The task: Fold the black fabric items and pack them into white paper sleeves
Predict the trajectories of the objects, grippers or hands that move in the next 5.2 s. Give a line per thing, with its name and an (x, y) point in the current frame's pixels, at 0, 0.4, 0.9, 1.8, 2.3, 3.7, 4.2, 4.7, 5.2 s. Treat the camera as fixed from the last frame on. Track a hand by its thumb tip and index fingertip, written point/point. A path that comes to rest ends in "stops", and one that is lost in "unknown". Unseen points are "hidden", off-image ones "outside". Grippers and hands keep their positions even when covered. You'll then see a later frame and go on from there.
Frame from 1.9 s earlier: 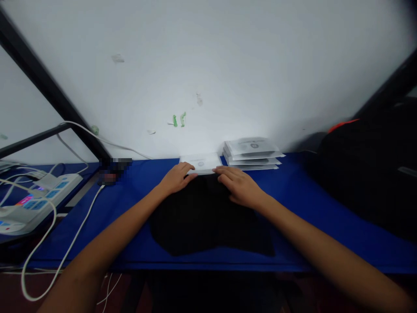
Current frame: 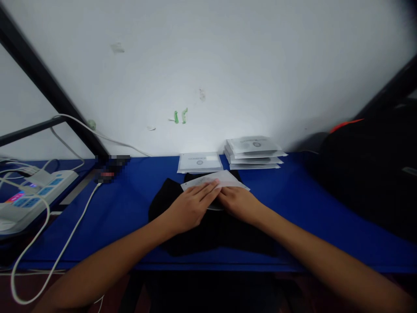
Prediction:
black fabric item: (212, 226) (212, 226) (212, 226) (212, 226) (212, 226) (220, 206) (217, 202) (224, 202) (209, 203)
white paper sleeve: (214, 183) (220, 186) (219, 185) (216, 180) (253, 141) (258, 138) stops
left hand: (204, 204)/(222, 187) (205, 197)/(208, 198) (198, 195)/(206, 197) (199, 191)/(196, 181) (208, 210)/(206, 195) (174, 212)/(178, 214) (200, 186)/(198, 178) (195, 205)/(198, 203) (172, 187)/(169, 183)

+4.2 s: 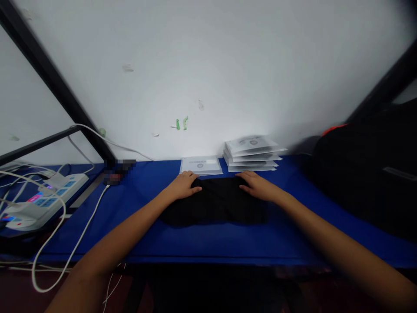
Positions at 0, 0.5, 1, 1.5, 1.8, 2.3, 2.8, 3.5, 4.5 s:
black fabric item: (215, 201) (219, 198) (207, 200) (205, 203) (205, 203) (201, 197) (213, 197) (211, 196) (226, 194)
left hand: (200, 188)/(199, 180) (196, 204)/(198, 201) (174, 188)/(172, 185) (174, 208)/(170, 209) (175, 210)/(171, 197) (166, 184)/(157, 176) (199, 195)/(202, 190) (190, 191)/(181, 190) (221, 204)/(223, 194)
right hand: (241, 185)/(234, 178) (252, 200)/(249, 200) (243, 201)/(238, 200) (247, 203)/(240, 204) (249, 204)/(238, 200) (243, 221)/(232, 207) (238, 225)/(225, 208) (238, 226)/(226, 205) (242, 212)/(234, 192)

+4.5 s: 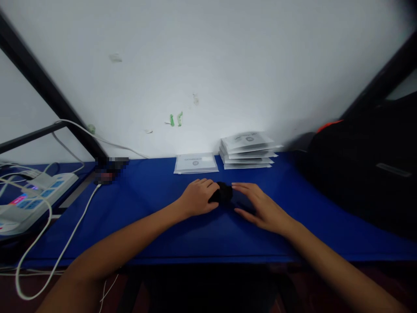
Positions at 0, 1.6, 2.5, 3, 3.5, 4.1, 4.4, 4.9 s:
black fabric item: (222, 193) (217, 209) hidden hidden hidden hidden hidden hidden
white paper sleeve: (195, 163) (202, 184) (198, 186) (199, 184) (204, 184) (208, 182) (209, 182) (207, 176)
left hand: (217, 202)/(219, 193) (198, 202)/(212, 195) (199, 212)/(223, 195) (192, 200)/(210, 186) (203, 208)/(216, 189) (197, 195)/(204, 193) (198, 196)/(203, 199) (188, 186)/(191, 189)
right hand: (238, 210)/(230, 190) (235, 208)/(213, 196) unknown

